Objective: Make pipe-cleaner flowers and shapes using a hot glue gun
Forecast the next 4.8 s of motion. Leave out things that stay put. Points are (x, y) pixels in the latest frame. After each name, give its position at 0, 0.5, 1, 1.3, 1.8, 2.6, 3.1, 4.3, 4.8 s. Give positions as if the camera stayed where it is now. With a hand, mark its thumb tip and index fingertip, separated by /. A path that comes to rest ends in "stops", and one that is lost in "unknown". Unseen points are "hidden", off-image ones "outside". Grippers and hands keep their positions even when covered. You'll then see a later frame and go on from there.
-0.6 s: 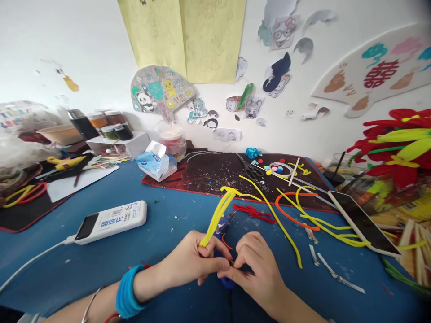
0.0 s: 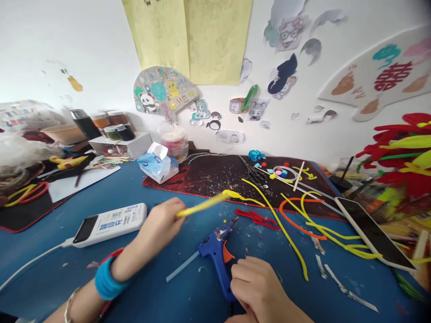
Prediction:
folded yellow pipe cleaner: (202, 206) (233, 246) (233, 270) (219, 241) (186, 180) (178, 178) (186, 184) (200, 233) (190, 211)
blue hot glue gun: (215, 248) (217, 255) (218, 257) (216, 254) (216, 252) (216, 251) (217, 251) (218, 257) (216, 260)
left hand: (191, 215)/(183, 225) (216, 239)/(218, 250) (215, 238)/(214, 251) (204, 216)/(202, 228) (191, 211)/(174, 211) (197, 210)/(173, 210) (198, 211)/(185, 215) (212, 231)/(210, 225) (211, 224)/(211, 224)
right hand: outside/(249, 308) (222, 303)/(231, 298) (222, 302)/(232, 300) (224, 302)/(232, 300) (226, 304)/(235, 302) (227, 303)/(235, 302) (228, 302)/(233, 299) (233, 282)/(229, 254) (232, 284)/(226, 257)

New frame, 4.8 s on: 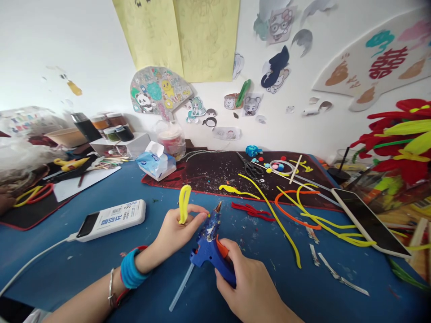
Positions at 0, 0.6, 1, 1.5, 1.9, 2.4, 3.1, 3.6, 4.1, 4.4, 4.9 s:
folded yellow pipe cleaner: (184, 204) (202, 220) (209, 240) (209, 255) (207, 259) (207, 251) (200, 235) (208, 252) (211, 256) (211, 266) (206, 231)
left hand: (203, 215)/(205, 216) (201, 219)/(204, 218) (203, 222)/(204, 223) (202, 228)/(205, 228) (202, 231)/(206, 231) (202, 232)/(206, 235) (200, 225)/(201, 227) (204, 235)/(208, 238) (204, 237)/(206, 242) (200, 235)/(203, 239) (204, 237)/(204, 231)

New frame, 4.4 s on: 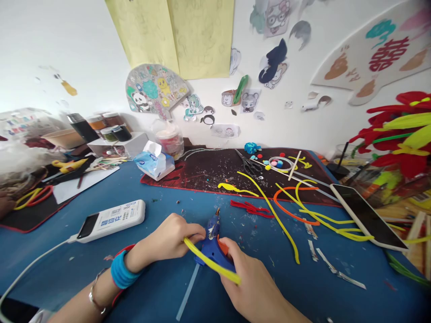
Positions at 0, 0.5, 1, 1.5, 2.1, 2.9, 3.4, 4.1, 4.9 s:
folded yellow pipe cleaner: (210, 264) (205, 230) (222, 249) (182, 185) (184, 199) (191, 218) (211, 263) (212, 245) (216, 262)
blue hot glue gun: (211, 248) (211, 250) (211, 247) (209, 249) (209, 249) (209, 249) (198, 269) (197, 269) (194, 273)
left hand: (199, 234)/(202, 238) (203, 236)/(203, 230) (199, 236)/(204, 237) (174, 198)/(173, 197) (200, 223)/(198, 228) (187, 222)/(183, 234) (197, 237)/(207, 238) (199, 230)/(201, 233) (198, 240)/(199, 243)
right hand: (226, 270)/(219, 242) (225, 267)/(219, 242) (225, 268)/(219, 243) (224, 267)/(218, 243) (224, 268)/(222, 240) (220, 265)/(220, 241) (218, 287)/(204, 255) (217, 289)/(206, 257) (216, 291)/(202, 264)

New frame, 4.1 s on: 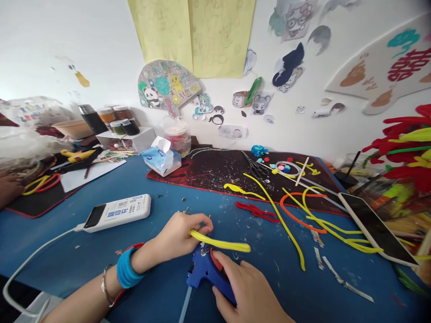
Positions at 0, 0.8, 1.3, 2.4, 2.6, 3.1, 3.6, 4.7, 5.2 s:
folded yellow pipe cleaner: (220, 244) (222, 261) (189, 186) (189, 194) (189, 196) (215, 259) (219, 267) (211, 237) (183, 187)
left hand: (206, 228)/(208, 231) (204, 238)/(205, 242) (175, 195)/(175, 195) (176, 199)/(173, 207) (176, 201)/(178, 203) (200, 232)/(212, 233) (194, 235)/(204, 239) (196, 226)/(196, 225) (182, 197)/(174, 201)
right hand: (222, 289)/(211, 255) (221, 291)/(208, 262) (221, 291)/(210, 261) (221, 292)/(210, 262) (222, 292)/(210, 260) (220, 292)/(208, 261) (216, 293)/(206, 262) (217, 293)/(207, 259) (223, 292)/(213, 261)

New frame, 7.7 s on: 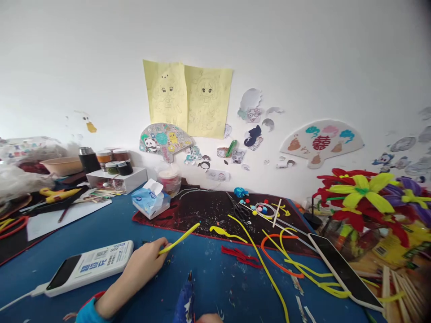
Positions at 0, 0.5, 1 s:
left hand: (163, 249)/(167, 249) (165, 251)/(169, 254) (171, 241)/(160, 254)

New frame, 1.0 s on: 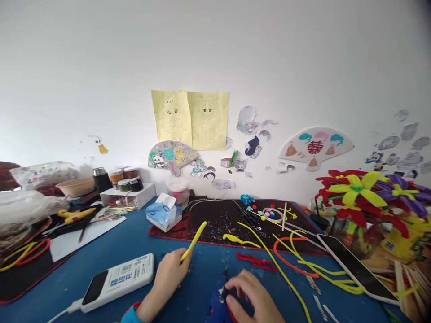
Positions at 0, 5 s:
folded yellow pipe cleaner: (194, 241) (152, 230)
plastic cup in a clear bag: (178, 192) (190, 247)
left hand: (190, 249)/(182, 263) (169, 239)/(163, 252)
right hand: (228, 280)/(223, 279) (182, 260)/(187, 221)

